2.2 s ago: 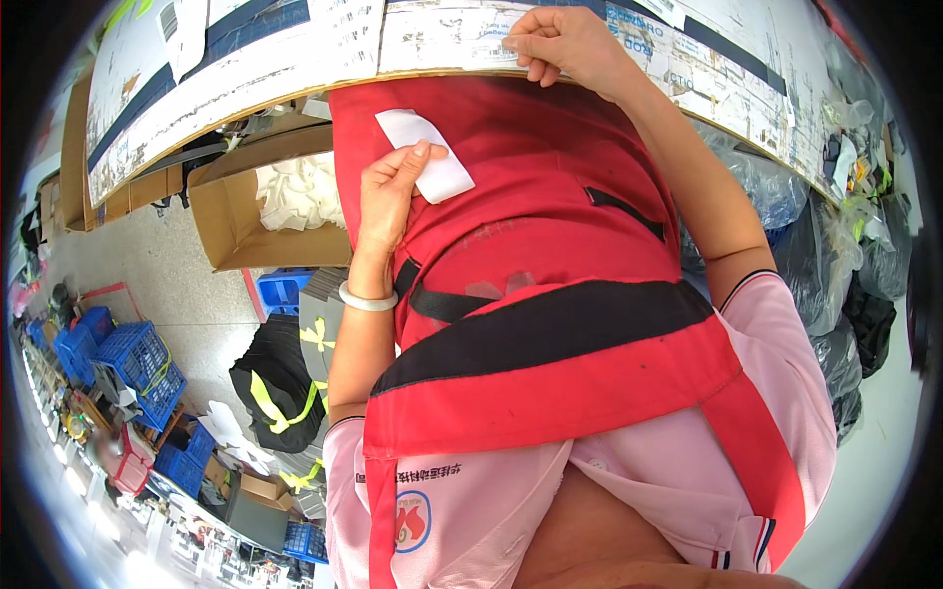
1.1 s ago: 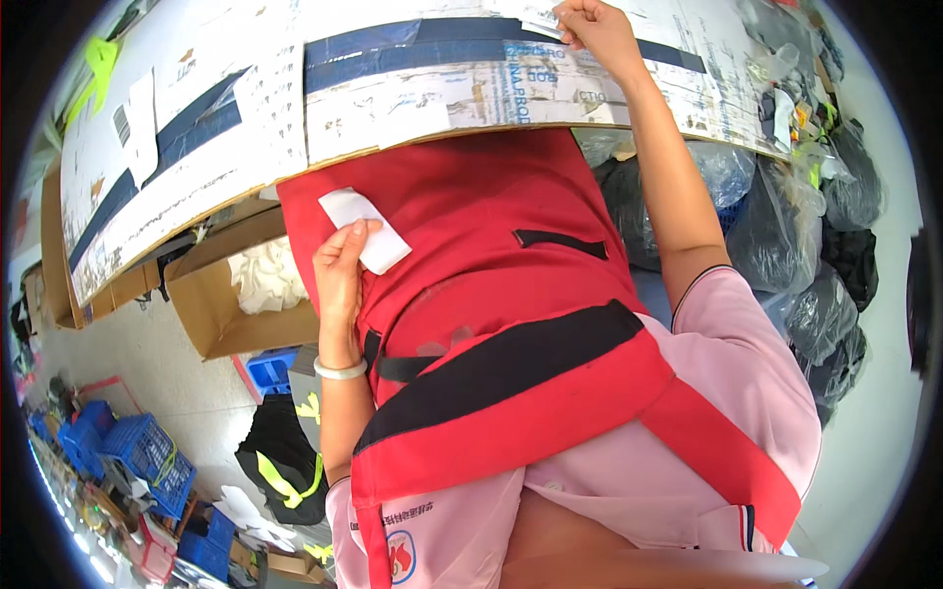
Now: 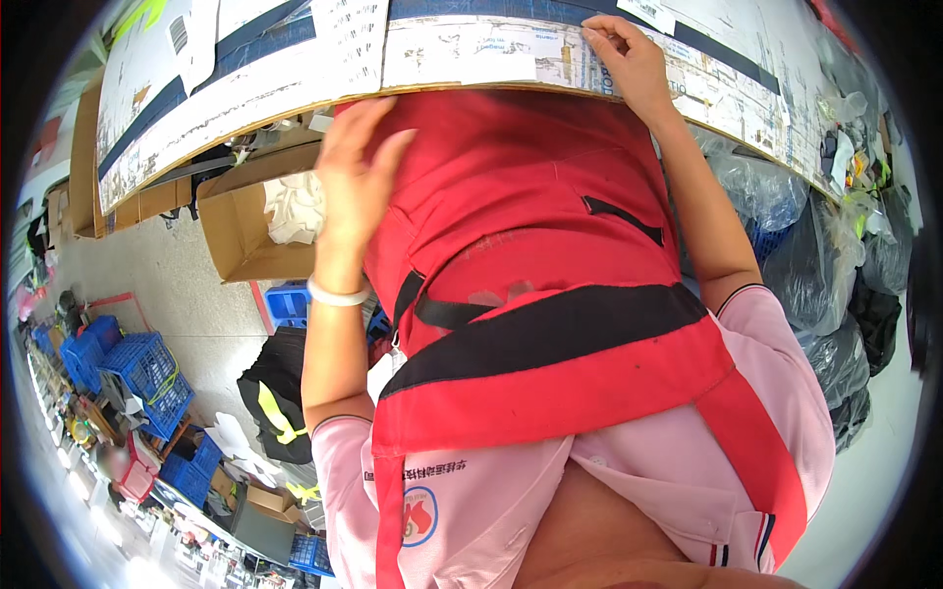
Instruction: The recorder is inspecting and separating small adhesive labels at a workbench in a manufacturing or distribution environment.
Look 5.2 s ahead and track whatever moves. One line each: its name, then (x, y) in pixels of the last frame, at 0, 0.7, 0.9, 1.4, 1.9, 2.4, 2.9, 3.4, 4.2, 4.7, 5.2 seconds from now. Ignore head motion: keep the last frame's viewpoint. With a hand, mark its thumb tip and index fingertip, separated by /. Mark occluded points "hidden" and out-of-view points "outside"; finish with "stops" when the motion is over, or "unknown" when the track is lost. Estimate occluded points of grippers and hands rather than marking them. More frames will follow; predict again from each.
barcode label strip: hidden hidden hidden hidden hidden (337, 30) (319, 46) (381, 91) (436, 141) (423, 178) (434, 187)
left hand: (407, 135)/(389, 103) (473, 83)/(482, 34) (470, 83)/(474, 37) (417, 97)/(429, 69) (437, 85)/(444, 77) (354, 86)/(354, 84) (323, 55)/(304, 44) (366, 116)/(332, 75) (400, 111)/(408, 108) (430, 131)/(438, 127) (451, 148)/(452, 136)
right hand: (588, 35)/(586, 27) (588, 35)/(589, 32) (553, 52)/(556, 37) (561, 63)/(548, 58) (557, 76)/(539, 67) (534, 71)/(520, 57) (460, 98)/(451, 92) (415, 101)/(421, 95) (435, 120)/(455, 132) (454, 116)/(456, 125) (465, 153)/(456, 162)

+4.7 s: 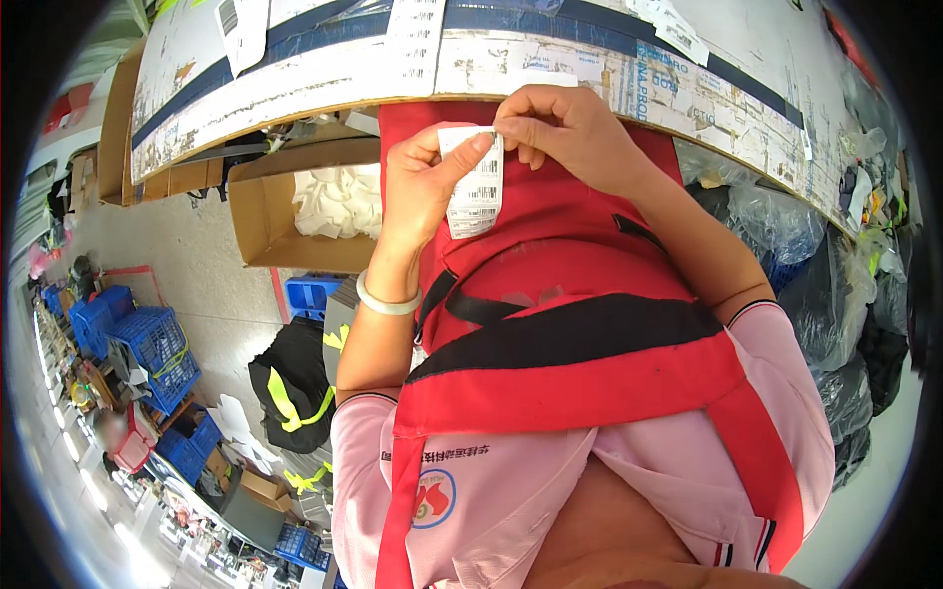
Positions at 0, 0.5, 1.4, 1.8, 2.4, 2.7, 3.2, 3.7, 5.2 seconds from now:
barcode label strip: (473, 181) (483, 191) (508, 184) (506, 176) (510, 177) (511, 179) (520, 179) (511, 174) (498, 179)
white printed tag: (541, 78) (541, 78) (541, 78) (541, 78) (541, 78) (541, 78) (541, 78) (667, 33) hidden
small barcode sticker: hidden hidden (508, 144) (538, 82) (535, 82) (534, 82) (539, 79) hidden hidden
left hand: (483, 139)/(489, 136) (501, 157)/(503, 146) (515, 158)/(513, 152) (490, 161)/(496, 153) (494, 160)/(501, 155) (495, 163)/(504, 159) (505, 163)/(511, 158) (487, 160)/(495, 154) (472, 129)/(487, 143)
right hand: (507, 127)/(507, 136) (513, 163)/(502, 170) (530, 136)/(526, 142) (561, 73)/(560, 80) (552, 74)/(556, 84) (550, 74)/(553, 83) (558, 75)/(558, 80) (676, 43)/(693, 49) (557, 73)/(558, 83)

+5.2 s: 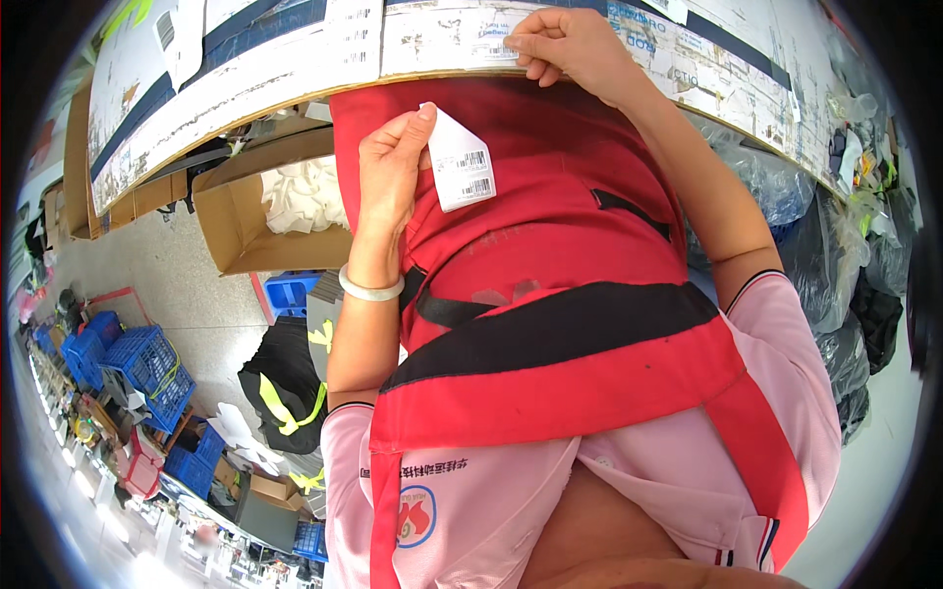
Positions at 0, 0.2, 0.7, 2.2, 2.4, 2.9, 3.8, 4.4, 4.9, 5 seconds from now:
small barcode sticker: hidden hidden hidden hidden hidden (448, 143) (495, 53) stops
left hand: (426, 109)/(445, 123) (427, 110)/(447, 122) (429, 112)/(447, 122) (407, 108)/(416, 93) (431, 128)/(434, 96) (459, 160)/(457, 134) (428, 111)/(456, 125) (433, 114)/(457, 126) unknown
right hand: (518, 39)/(521, 50) (516, 38)/(520, 50) (516, 41)/(520, 50) (480, 163)/(484, 167) (478, 157)/(482, 161) (480, 144)/(484, 149) (514, 42)/(514, 51) (511, 44)/(513, 51) stops

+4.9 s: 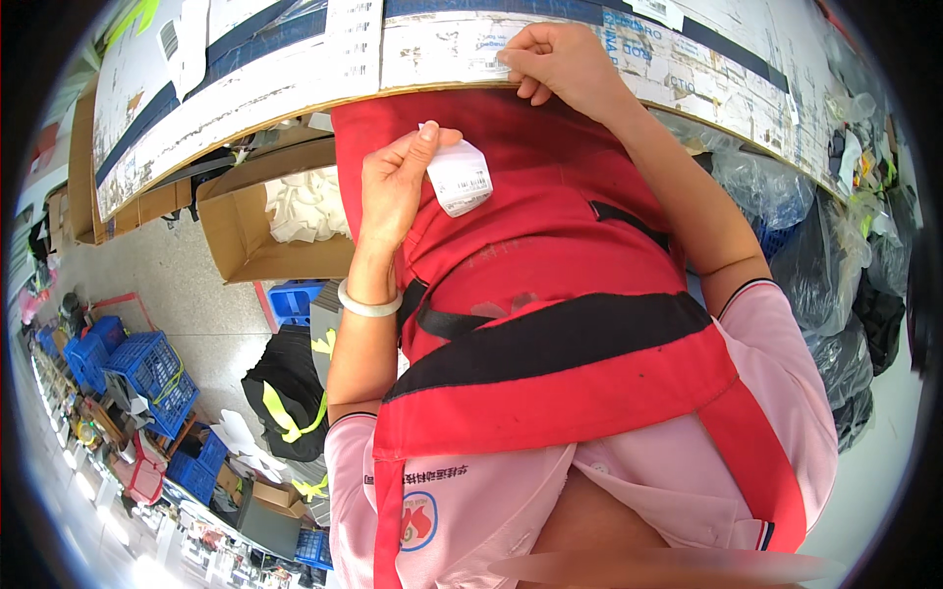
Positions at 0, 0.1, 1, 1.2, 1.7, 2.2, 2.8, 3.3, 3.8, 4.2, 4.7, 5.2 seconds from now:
barcode label strip: (459, 174) (459, 174) (445, 162) (437, 164) (458, 165) (459, 181) stops
white printed tag: (491, 56) (491, 56) outside hidden hidden hidden hidden hidden hidden hidden hidden hidden
small barcode sticker: hidden hidden hidden hidden (449, 154) (498, 64) (488, 61) hidden hidden hidden (491, 62) (490, 65)
right hand: (504, 57)/(506, 63) (504, 56)/(506, 62) (653, 11)/(669, 9) (542, 93)/(540, 89) (482, 138)/(483, 143) (515, 55)/(514, 59) (505, 49)/(508, 57) (530, 78)/(526, 3) (527, 83)/(515, 25) (530, 58)/(529, 33) (512, 51)/(511, 56) (508, 54)/(510, 60)

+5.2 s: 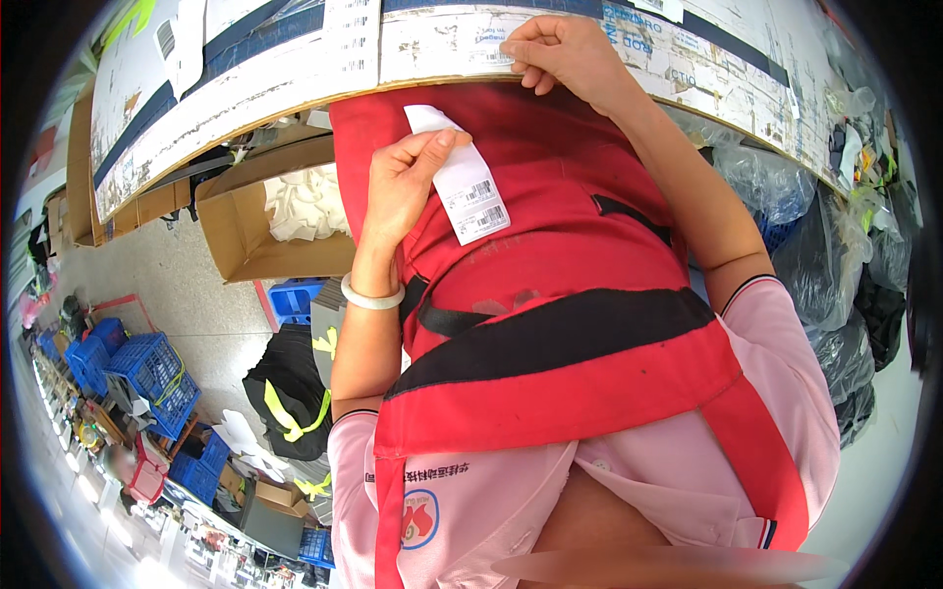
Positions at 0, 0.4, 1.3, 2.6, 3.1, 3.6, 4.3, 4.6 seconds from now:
barcode label strip: (460, 175) (462, 172) (446, 169) (461, 172) (446, 146) (444, 165) stops
small barcode sticker: hidden hidden hidden hidden (473, 114) (490, 57) (487, 58) (501, 53)
left hand: (450, 137)/(465, 141) (453, 133)/(466, 136) (449, 165)/(454, 144) (482, 194)/(484, 180) (426, 135)/(466, 167) (440, 139)/(459, 155) stops
right hand: (507, 46)/(509, 52) (505, 53)/(507, 51) (532, 102)/(528, 101) (493, 143)/(491, 140) (504, 107)/(501, 110) (507, 48)/(511, 58) (504, 48)/(510, 59) (528, 39)/(528, 50)

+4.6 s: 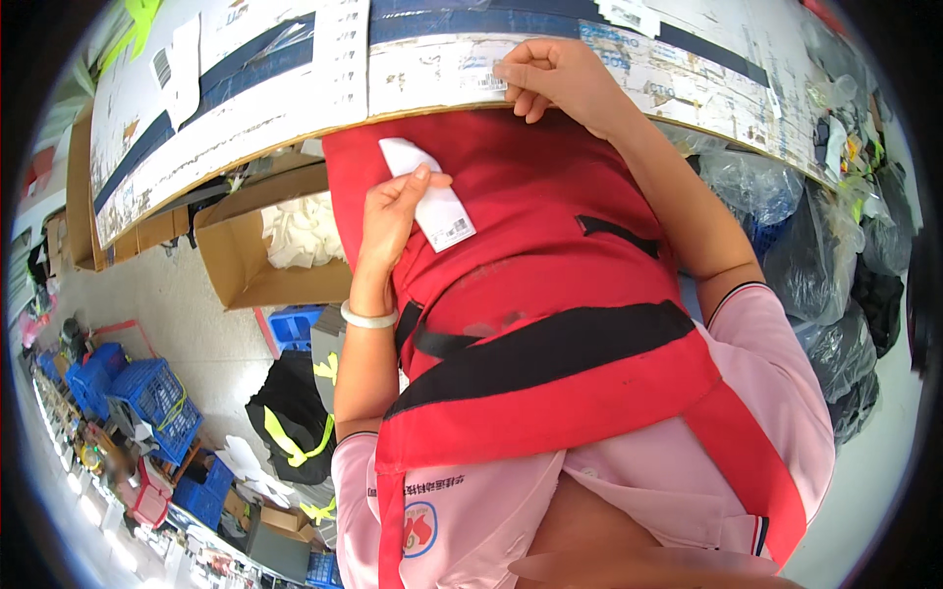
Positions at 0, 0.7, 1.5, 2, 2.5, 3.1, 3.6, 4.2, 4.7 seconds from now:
barcode label strip: (430, 194) (430, 197) (423, 178) (417, 181) (415, 180) (415, 181) (418, 178) (401, 191) (306, 286)
white printed tag: (477, 77) (629, 11) hidden hidden hidden hidden hidden hidden hidden
white printed tag: hidden (475, 78) (475, 78) (475, 78) (475, 78) (475, 78) (475, 78) (621, 8) outside
small barcode sticker: (452, 233) (456, 224) (445, 187) (477, 85) (469, 88) (467, 88) (474, 84) hidden hidden
left hand: (425, 171)/(445, 183) (443, 196)/(444, 177) (453, 196)/(458, 193) (420, 169)/(442, 178) (424, 171)/(441, 176) (425, 174)/(439, 174) (426, 171)/(441, 171) (406, 187)/(413, 174) (294, 275)/(283, 273)
right hand: (504, 69)/(505, 79) (650, 28)/(664, 25) (468, 163)/(467, 163) (493, 73)/(493, 78) (484, 75)/(487, 79) (480, 78)/(487, 83) (495, 75)/(498, 79) (626, 22)/(641, 17) (615, 8)/outside

